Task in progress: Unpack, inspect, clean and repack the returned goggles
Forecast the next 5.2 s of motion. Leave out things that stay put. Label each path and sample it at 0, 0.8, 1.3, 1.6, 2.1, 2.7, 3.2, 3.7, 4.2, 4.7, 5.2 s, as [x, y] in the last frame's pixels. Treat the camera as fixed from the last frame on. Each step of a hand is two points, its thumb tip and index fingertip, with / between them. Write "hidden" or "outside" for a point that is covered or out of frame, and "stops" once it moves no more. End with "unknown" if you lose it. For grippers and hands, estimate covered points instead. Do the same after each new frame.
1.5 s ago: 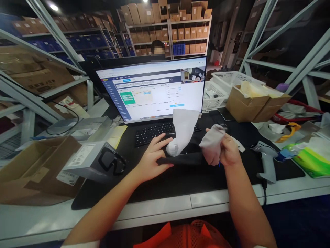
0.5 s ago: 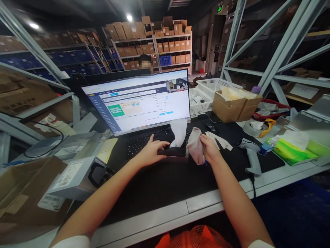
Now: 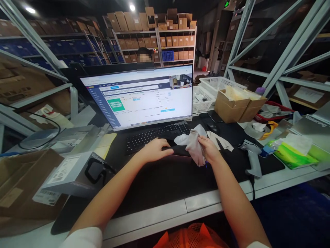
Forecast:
grey drawstring pouch: [196, 145] [203, 141] [180, 150] [141, 143] [142, 163] [149, 163] [151, 166] [149, 161] [149, 150] [144, 149] [158, 133]
black inner box: [179, 151] [182, 149] [149, 150] stops
left hand: [173, 149]/[171, 150] [175, 149]/[168, 153] [173, 171]/[174, 163] [122, 141]/[130, 143] [141, 148]/[145, 152] [149, 157]/[150, 153] [143, 163]/[136, 170] [137, 151]/[134, 159] [144, 147]/[142, 147] [139, 147]/[134, 154] [146, 139]/[150, 132]
right hand: [197, 137]/[198, 139] [209, 131]/[210, 134] [190, 142]/[185, 141] [159, 149]/[165, 157] [150, 158]/[137, 152] [152, 152]/[147, 153] [155, 150]/[162, 158] [155, 148]/[166, 158] [153, 157]/[157, 155] [146, 156]/[146, 156] [159, 130]/[163, 130]

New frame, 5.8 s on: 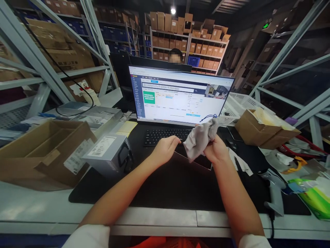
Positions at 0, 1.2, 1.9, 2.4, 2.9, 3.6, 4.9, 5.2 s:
grey drawstring pouch: [199, 140] [237, 152] [219, 170] [215, 170] [216, 167] hidden hidden hidden
clear goggles: hidden [256, 132] [223, 143] [211, 144] [213, 148] [198, 145] [195, 148] [189, 142]
white foam strip: hidden [260, 141] [230, 151] [219, 153] [222, 156] [203, 146] [203, 153] [232, 138]
left hand: [180, 140]/[180, 146] [225, 160]/[223, 161] [219, 157]/[222, 152] [220, 158]/[224, 150] [217, 173]/[209, 168] [192, 145]/[196, 144] [181, 141]/[187, 140] [177, 134]/[180, 136]
right hand: [206, 128]/[202, 130] [286, 124]/[270, 132] [250, 128]/[236, 136] [235, 128]/[225, 138] [238, 130]/[225, 140] [210, 128]/[202, 137] [203, 149]/[198, 155] [240, 126]/[230, 130]

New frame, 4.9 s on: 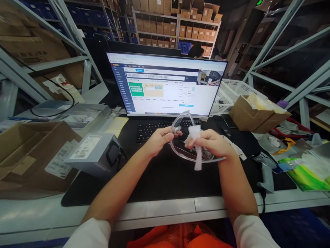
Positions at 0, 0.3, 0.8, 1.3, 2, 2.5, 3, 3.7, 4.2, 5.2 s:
clear goggles: [188, 140] [182, 135] [162, 110] [162, 113] [159, 112] [160, 112] [164, 115] [180, 141] [184, 128] [157, 99]
white foam strip: [197, 145] [226, 127] [176, 140] [178, 141] [177, 139] hidden hidden [188, 140] stops
left hand: [173, 134]/[180, 133] [168, 127]/[172, 129] [143, 109]/[152, 112] [143, 110]/[154, 113] [140, 109]/[152, 112] [141, 110]/[152, 112] [146, 111]/[155, 114] [164, 118]/[169, 134] [185, 142]/[182, 124] [159, 116]/[156, 111]
right hand: [196, 141]/[191, 147] [233, 113]/[223, 118] [178, 141]/[177, 142] [182, 145]/[185, 148] [181, 138]/[182, 139] [183, 150]/[183, 149] [180, 143]/[177, 143] [194, 120]/[190, 114] [208, 115]/[197, 122] [238, 156]/[236, 156]

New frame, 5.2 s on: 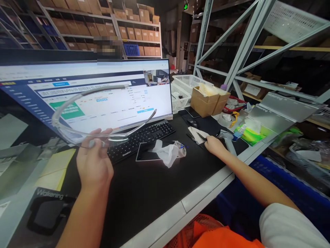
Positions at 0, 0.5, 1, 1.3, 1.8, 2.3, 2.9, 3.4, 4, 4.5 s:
clear goggles: [93, 117] [100, 116] [124, 139] [142, 147] [124, 152] [135, 149] [140, 150] [141, 151] [134, 147] [137, 156]
light grey cleaning cloth: [198, 135] [208, 136] [191, 119] [160, 123] [78, 170] [132, 159] [140, 156] [135, 156] [130, 160] [125, 167]
left hand: [103, 137]/[99, 131] [105, 136]/[100, 131] [110, 146]/[104, 133] [125, 156]/[133, 142] [129, 153]/[127, 132] [133, 153]/[132, 138] [130, 154]/[134, 144] [133, 155]/[138, 145] [123, 153]/[116, 136] [136, 158]/[138, 150]
right hand: [207, 141]/[205, 142] [187, 130]/[190, 127] [195, 108]/[194, 112] [163, 103]/[163, 106] [128, 160]/[136, 164] [147, 148]/[154, 152] [151, 150]/[153, 153] [153, 151]/[153, 156] [151, 150]/[154, 151] [148, 158]/[148, 159]

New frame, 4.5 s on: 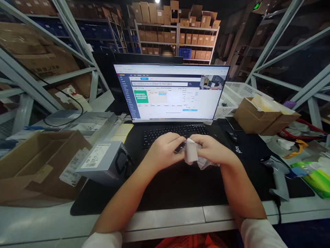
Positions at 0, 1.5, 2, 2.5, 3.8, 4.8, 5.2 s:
clear goggles: [184, 146] [180, 136] [173, 127] [185, 137] [179, 139] [185, 144] [184, 144]
light grey cleaning cloth: [191, 151] [196, 137] [183, 141] [190, 135] [218, 127] [196, 153] [200, 152]
left hand: [183, 148]/[187, 142] [171, 139]/[175, 130] [166, 133]/[164, 125] [179, 140]/[178, 133] [168, 139]/[174, 131] [185, 148]/[185, 139] [178, 144]/[181, 136]
right hand: [192, 151]/[192, 153] [200, 127]/[194, 128] [188, 140]/[179, 135] [193, 135]/[187, 130] [217, 126]/[210, 127] [193, 155]/[187, 151] [198, 152]/[190, 147]

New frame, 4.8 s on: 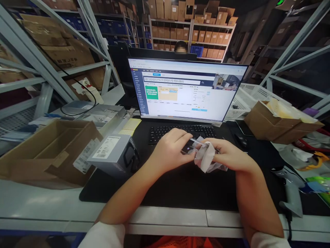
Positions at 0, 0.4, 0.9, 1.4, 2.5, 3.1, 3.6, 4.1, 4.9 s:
clear goggles: [194, 144] [193, 144] [195, 145] [196, 152] [194, 150] [193, 143] [195, 149] [196, 148] [183, 141]
light grey cleaning cloth: [205, 155] [209, 154] [202, 150] [203, 158] [201, 156] [209, 151] [202, 150] [204, 148] hidden
left hand: [194, 149]/[195, 140] [187, 143]/[191, 136] [192, 146]/[195, 140] [196, 151]/[198, 148] [194, 150]/[197, 144] [185, 144]/[189, 136] [198, 153]/[199, 146] [199, 151]/[201, 144] [182, 134]/[189, 124]
right hand: [202, 156]/[196, 152] [207, 154]/[199, 148] [204, 154]/[198, 150] [202, 166]/[197, 167] [198, 160]/[194, 158] [207, 155]/[198, 143] [199, 152]/[197, 154] [202, 150]/[201, 152] unknown

